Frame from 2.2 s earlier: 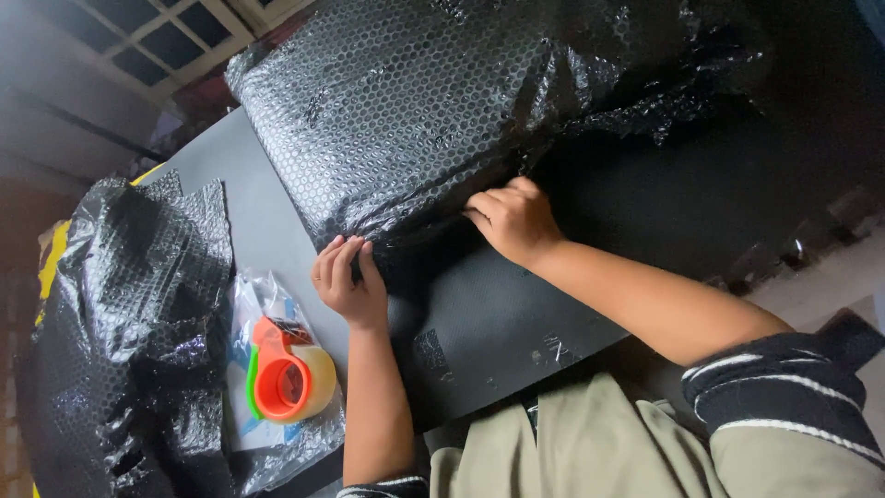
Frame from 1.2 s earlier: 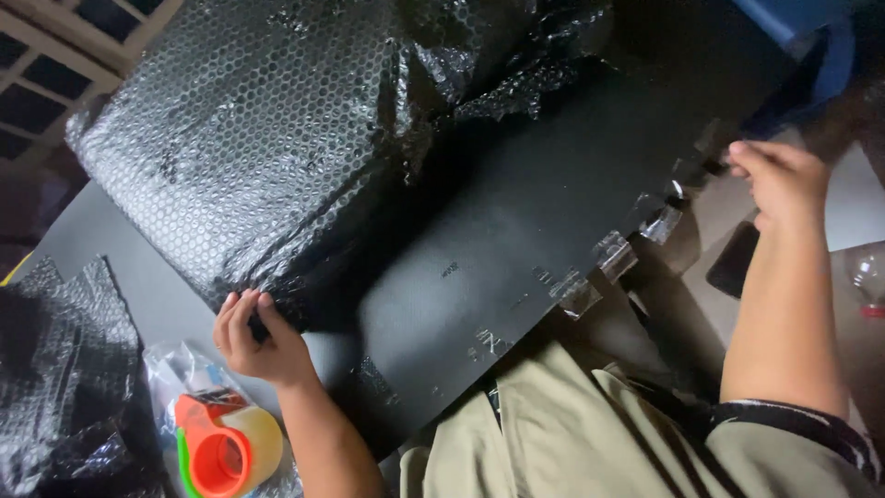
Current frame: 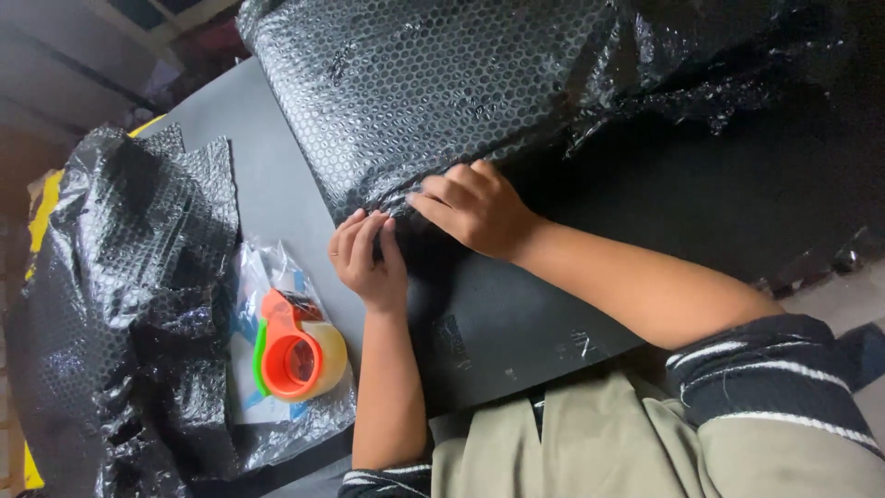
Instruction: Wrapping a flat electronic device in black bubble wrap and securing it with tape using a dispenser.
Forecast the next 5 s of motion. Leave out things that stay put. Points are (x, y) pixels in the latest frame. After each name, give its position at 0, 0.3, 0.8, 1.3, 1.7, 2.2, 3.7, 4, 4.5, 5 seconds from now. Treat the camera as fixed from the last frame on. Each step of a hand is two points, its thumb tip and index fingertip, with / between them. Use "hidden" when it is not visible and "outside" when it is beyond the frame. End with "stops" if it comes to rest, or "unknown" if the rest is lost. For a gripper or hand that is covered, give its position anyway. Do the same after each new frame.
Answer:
flat device in black bubble wrap: (484, 76) (482, 68) (485, 61) (488, 54) (487, 73) (471, 86) (466, 80) (466, 78) (473, 72) (469, 71)
left hand: (387, 218)/(384, 216) (388, 218)/(384, 216) (407, 233)/(385, 216) (422, 224)/(388, 204) (355, 222)/(330, 209) (362, 229)/(340, 207) (614, 242)/(607, 236) (597, 211)/(585, 211) (611, 184)/(611, 171) (622, 178)/(618, 165)
right hand: (418, 197)/(422, 203) (415, 225)/(410, 223) (414, 222)/(413, 203) (451, 208)/(433, 158) (774, 43)/outside (723, 168)/(723, 147) (612, 239)/(604, 228) (655, 197)/(657, 204) (658, 173)/(671, 166) (652, 159)/(666, 152)

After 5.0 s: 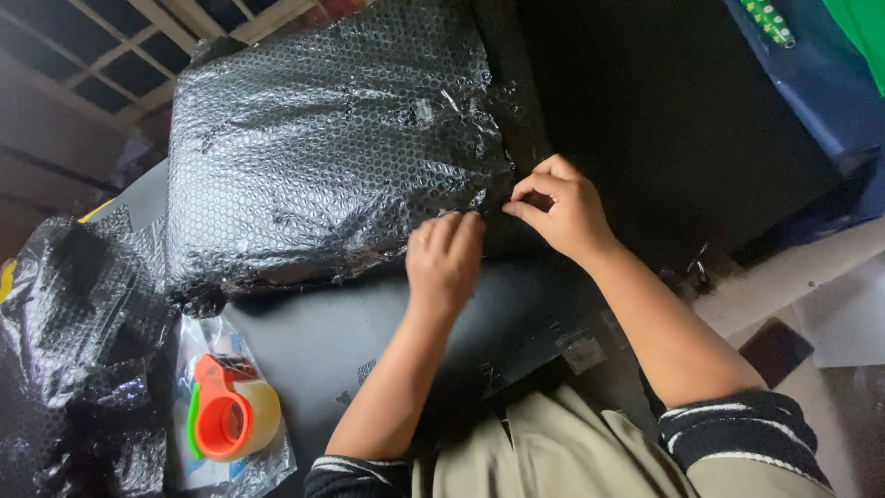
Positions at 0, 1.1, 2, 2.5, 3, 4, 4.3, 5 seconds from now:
flat device in black bubble wrap: (339, 152) (350, 182) (325, 172) (335, 162) (336, 159) (333, 162) (333, 162) (313, 234)
clear tape strip: (709, 263) (712, 272) (453, 238) (442, 217) (450, 218) (455, 224) (455, 224) hidden
left hand: (483, 225)/(477, 214) (556, 248)/(517, 199) (522, 216)/(525, 191) (558, 222)/(549, 184) (557, 320)/(555, 259) (404, 343)/(403, 340) (404, 342)/(403, 339) (323, 387)/(273, 371)
right hand: (510, 206)/(517, 199) (746, 284)/(728, 286) (456, 231)/(465, 224) (443, 209)/(449, 208) (458, 227)/(450, 198) (475, 253)/(459, 191) (511, 204)/(532, 119) (461, 435)/(428, 350)

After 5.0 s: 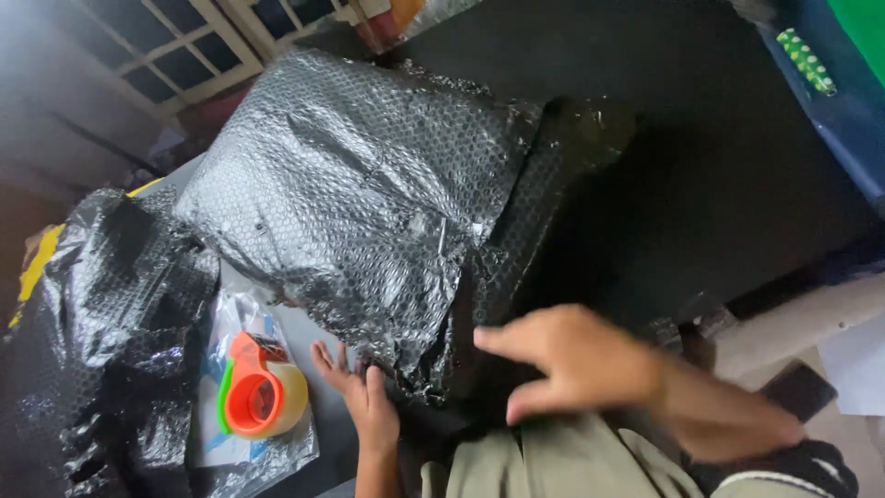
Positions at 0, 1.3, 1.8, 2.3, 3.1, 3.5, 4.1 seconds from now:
flat device in black bubble wrap: (380, 214) (398, 192) (482, 164) (446, 175) (437, 176) (434, 171) (436, 182)
left hand: (366, 365)/(315, 346) (441, 371)/(400, 324) (454, 334)/(409, 281) (318, 321)/(323, 278) (453, 306)/(455, 292) (438, 273)/(439, 266) (433, 288)/(433, 259)
right hand: (509, 419)/(478, 336) (558, 141)/(577, 179) (461, 442)/(444, 398) (560, 328)/(541, 304) (492, 342)/(473, 268) (525, 249)/(517, 242) (521, 212)/(517, 223)

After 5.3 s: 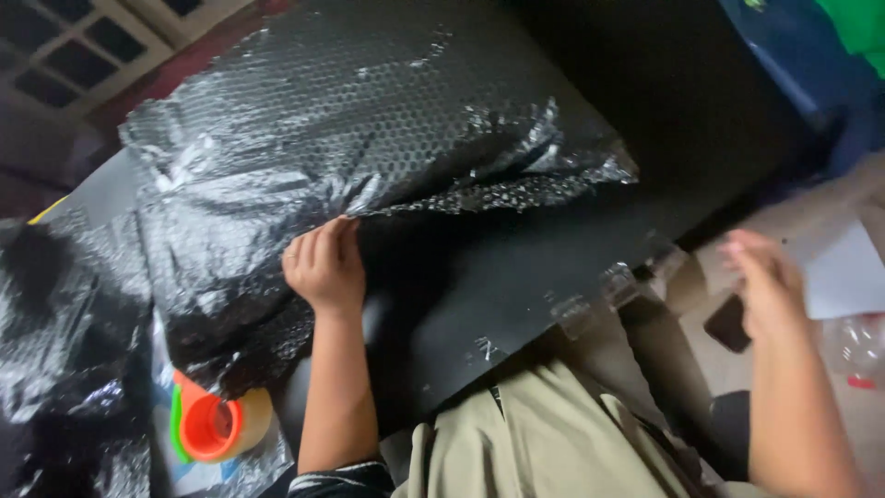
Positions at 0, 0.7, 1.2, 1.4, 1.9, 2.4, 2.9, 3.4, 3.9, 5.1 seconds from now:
flat device in black bubble wrap: (353, 159) (348, 156) (343, 151) (339, 146) (338, 143) (343, 142) (341, 140) (351, 133) (368, 120) (374, 131)
clear tape strip: (666, 260) (521, 298) (360, 207) (353, 197) (361, 203) (370, 207) (362, 208) (390, 195) (454, 147) (454, 147)
left hand: (351, 219)/(348, 223) (349, 218)/(344, 221) (346, 215)/(339, 215) (346, 214)/(338, 215) (340, 211)/(335, 213) (341, 211)/(334, 211) (338, 216)/(332, 212) (219, 293)/(165, 282) (270, 381)/(255, 360) (327, 381)/(305, 377)
right hand: (737, 249)/(737, 234) (530, 285)/(543, 291) (379, 210)/(377, 200) (372, 203)/(338, 173) (361, 203)/(360, 194) (391, 157)/(369, 145) (363, 224)/(351, 198) (385, 192)/(383, 183) (380, 308)/(349, 314) (360, 338)/(349, 335)

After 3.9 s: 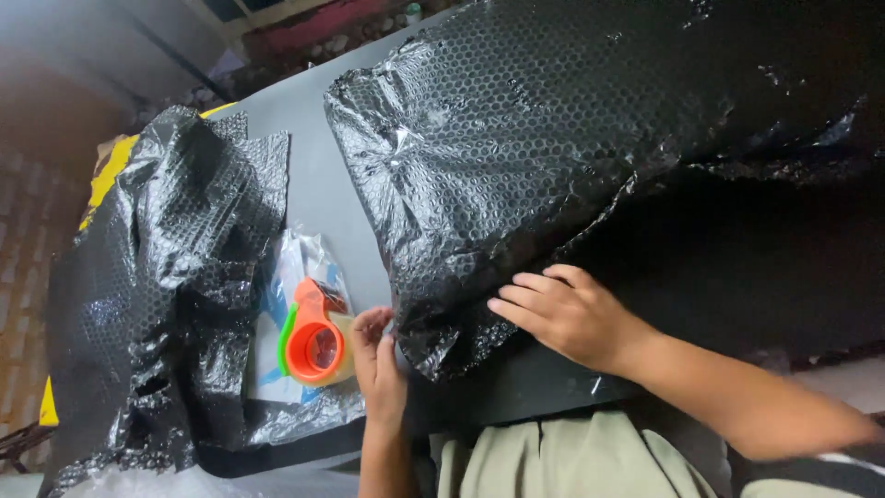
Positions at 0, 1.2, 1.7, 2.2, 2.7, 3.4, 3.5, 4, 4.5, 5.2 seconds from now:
flat device in black bubble wrap: (581, 125) (571, 135) (576, 134) (579, 134) (579, 132) (581, 131) (583, 132) (588, 133) (588, 137) (545, 146)
left hand: (385, 336)/(379, 312) (428, 354)/(417, 345) (440, 344)/(442, 334) (426, 359)/(440, 346) (459, 346)/(462, 310) (453, 314)/(435, 300) (454, 307)/(434, 301) (417, 286)/(417, 282) (417, 276)/(406, 269) (408, 284)/(396, 283)
right hand: (526, 310)/(494, 305) (480, 328)/(470, 321) (478, 313)/(482, 312) (491, 320)/(494, 321) (491, 328)/(507, 337) (453, 289)/(458, 290) (453, 277)/(464, 287) (447, 281)/(453, 247) (609, 225)/(622, 218) (777, 386)/(755, 374)

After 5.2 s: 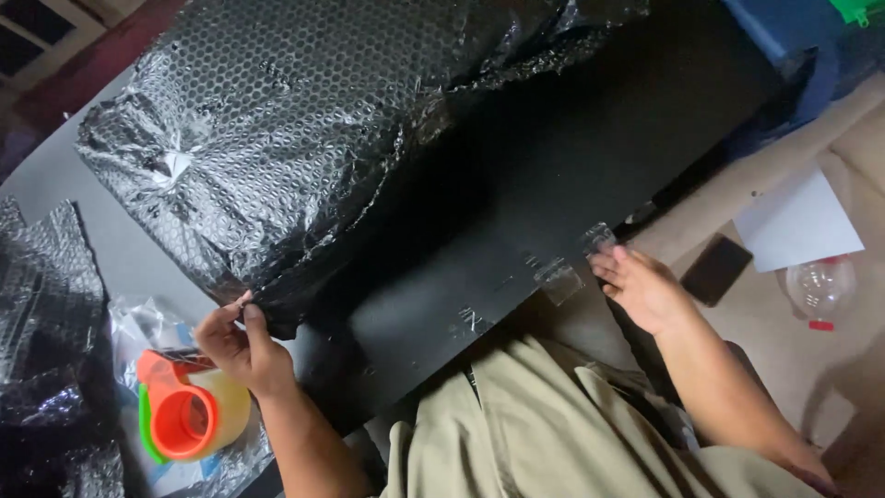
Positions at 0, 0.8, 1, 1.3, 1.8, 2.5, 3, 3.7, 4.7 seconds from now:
flat device in black bubble wrap: (325, 118) (321, 104) (320, 93) (316, 88) (303, 73) (304, 75) (309, 118) (310, 127) (306, 113)
clear tape strip: (599, 242) (246, 305) (252, 296) (260, 284) (237, 269) (223, 256) hidden hidden hidden
left hand: (247, 311)/(228, 317) (256, 300)/(244, 305) (251, 299)/(244, 302) (250, 300)/(242, 303) (248, 301)/(240, 303) (335, 280)/(286, 273) (219, 324)/(167, 280) (467, 217)/(477, 204) (490, 219)/(509, 181)
right hand: (618, 251)/(602, 248) (281, 308)/(285, 306) (248, 264)/(264, 286) (254, 291)/(259, 257) (251, 277)/(242, 274) (281, 240)/(244, 228) (613, 110)/(615, 93) (558, 206)/(560, 168) (562, 184)/(544, 172)

